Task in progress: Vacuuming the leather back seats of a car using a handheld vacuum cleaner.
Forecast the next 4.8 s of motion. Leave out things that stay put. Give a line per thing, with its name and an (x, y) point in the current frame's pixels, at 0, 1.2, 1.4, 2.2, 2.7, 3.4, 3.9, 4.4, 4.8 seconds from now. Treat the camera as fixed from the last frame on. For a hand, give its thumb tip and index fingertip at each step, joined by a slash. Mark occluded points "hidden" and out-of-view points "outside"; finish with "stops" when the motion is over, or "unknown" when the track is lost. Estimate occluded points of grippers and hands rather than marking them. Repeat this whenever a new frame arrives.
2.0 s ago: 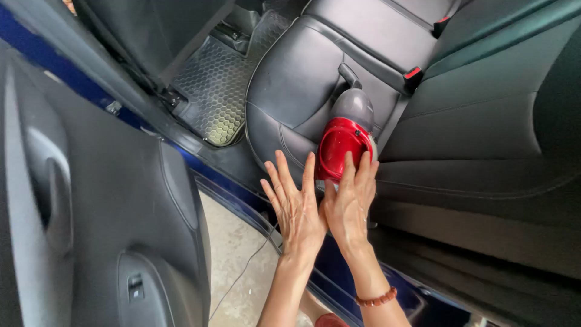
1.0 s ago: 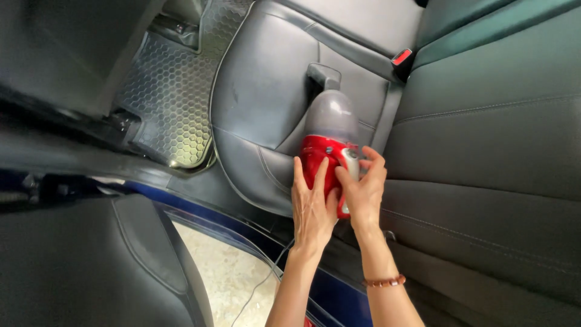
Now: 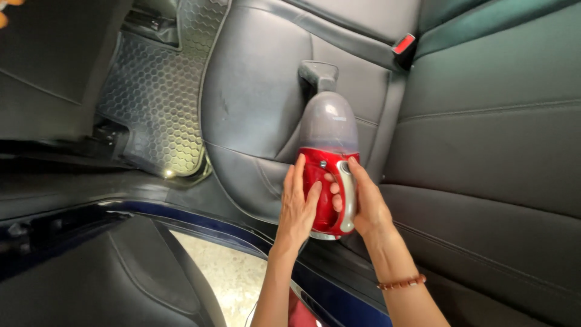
red handheld vacuum cleaner: (330, 153) (323, 111) (323, 103) (265, 45) (289, 51) (315, 70) (268, 65) (361, 113) (346, 106)
left hand: (318, 183)/(299, 155) (321, 154)/(287, 114) (322, 147)/(288, 107) (258, 90)/(233, 67) (278, 97)/(253, 70) (304, 104)/(285, 89) (245, 84)/(233, 81) (345, 123)/(330, 112) (330, 112)/(318, 103)
right hand: (353, 160)/(329, 176) (349, 142)/(328, 166) (349, 134)/(329, 160) (259, 81)/(263, 92) (287, 80)/(282, 94) (314, 98)/(308, 113) (266, 94)/(260, 110) (358, 139)/(347, 148) (340, 133)/(329, 143)

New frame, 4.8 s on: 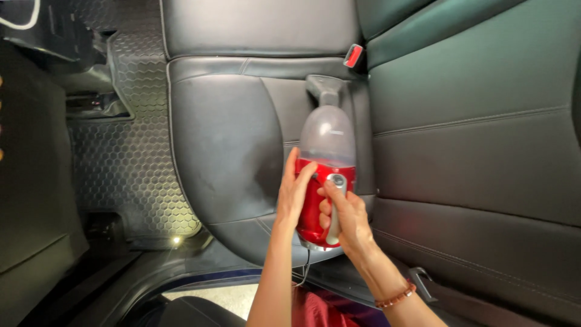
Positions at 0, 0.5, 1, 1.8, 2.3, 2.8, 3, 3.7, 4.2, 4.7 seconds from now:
red handheld vacuum cleaner: (326, 162) (249, 161) (274, 174) (307, 183) (232, 199) (320, 197) (350, 197) (248, 230) (317, 239) (341, 246)
left hand: (311, 164)/(295, 148) (228, 171)/(212, 159) (258, 183)/(239, 168) (292, 188)/(273, 171) (214, 215)/(198, 199) (304, 200)/(286, 182) (338, 198)/(318, 180) (226, 243)/(211, 224) (301, 241)/(281, 221) (326, 245)/(305, 222)
right hand: (329, 184)/(321, 193) (253, 184)/(251, 199) (279, 202)/(274, 212) (312, 207)/(305, 217) (240, 229)/(239, 240) (325, 222)/(317, 229) (356, 218)/(345, 225) (250, 264)/(248, 274) (325, 266)/(316, 275) (346, 267)/(337, 274)

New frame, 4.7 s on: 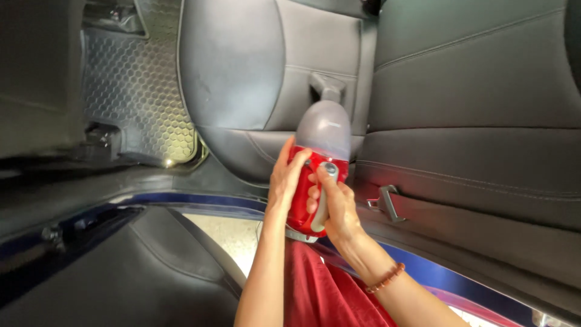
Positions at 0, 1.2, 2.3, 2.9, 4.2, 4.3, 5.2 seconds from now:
red handheld vacuum cleaner: (320, 155) (324, 194) (283, 219) (314, 222) (307, 266) (296, 274) (294, 193)
left hand: (306, 150)/(292, 136) (310, 184)/(296, 169) (263, 218)/(250, 200) (292, 212)/(283, 195) (286, 263)/(269, 238) (274, 272)/(258, 246) (274, 197)/(257, 182)
right hand: (321, 169)/(311, 179) (324, 203)/(311, 213) (281, 239)/(272, 252) (310, 237)/(299, 247) (307, 290)/(295, 301) (297, 299)/(287, 311) (296, 212)/(291, 224)

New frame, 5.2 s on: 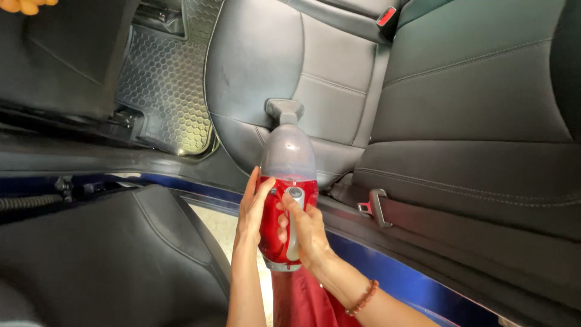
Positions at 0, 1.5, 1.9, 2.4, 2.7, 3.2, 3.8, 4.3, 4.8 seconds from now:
red handheld vacuum cleaner: (289, 180) (250, 29) (273, 23) (342, 44) (311, 29) outside (319, 20) (281, 10) (350, 39)
left hand: (269, 179)/(256, 168) (234, 32)/(226, 37) (254, 21)/(246, 24) (329, 36)/(320, 37) (295, 25)/(289, 23) outside (303, 13)/(299, 15) (262, 11)/(252, 13) (337, 31)/(324, 32)
right hand: (287, 195)/(280, 208) (250, 38)/(247, 55) (270, 28)/(263, 46) (341, 56)/(332, 67) (306, 42)/(297, 55) (268, 5)/(263, 21) (312, 26)/(304, 40) (279, 16)/(273, 35) (350, 46)/(340, 60)

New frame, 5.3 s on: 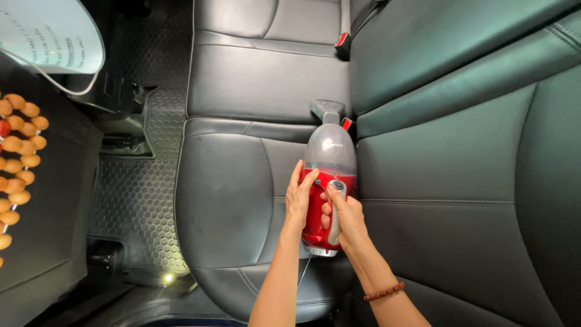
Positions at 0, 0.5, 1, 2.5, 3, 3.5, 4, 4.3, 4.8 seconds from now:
red handheld vacuum cleaner: (329, 175) (329, 170) (330, 153) (227, 96) (309, 116) (220, 127) (287, 149) (302, 159) (236, 150)
left hand: (315, 172)/(301, 160) (314, 167)/(301, 156) (318, 146)/(303, 138) (209, 98)/(203, 100) (295, 109)/(287, 106) (202, 134)/(196, 131) (271, 148)/(263, 141) (286, 155)/(279, 148) (216, 159)/(210, 156)
right hand: (329, 187)/(324, 197) (329, 182)/(322, 192) (333, 160)/(326, 169) (224, 106)/(225, 121) (312, 125)/(304, 137) (222, 141)/(221, 156) (285, 166)/(281, 178) (303, 176)/(297, 187) (237, 167)/(237, 183)

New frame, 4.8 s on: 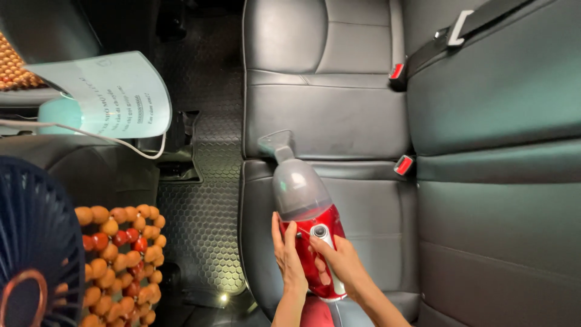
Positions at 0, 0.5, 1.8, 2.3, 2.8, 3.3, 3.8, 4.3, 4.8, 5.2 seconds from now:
red handheld vacuum cleaner: (307, 213) (280, 149) (354, 132) (321, 112) (340, 111) (285, 104) (357, 117) (349, 120) (323, 105) (333, 104)
left hand: (289, 224)/(276, 213) (264, 157)/(254, 152) (324, 186)/(338, 196) (309, 187)/(307, 178) (321, 174)/(323, 166) (286, 173)/(282, 155) (332, 129)/(335, 117) (366, 124)/(346, 94) (338, 104)/(318, 78) (347, 107)/(331, 87)
right hand: (314, 237)/(313, 251) (283, 165)/(283, 180) (363, 139)/(353, 151) (337, 115)/(330, 130) (347, 112)/(342, 126) (286, 108)/(287, 124) (360, 122)/(353, 136) (356, 137)/(351, 150) (333, 117)/(331, 131) (349, 117)/(341, 130)

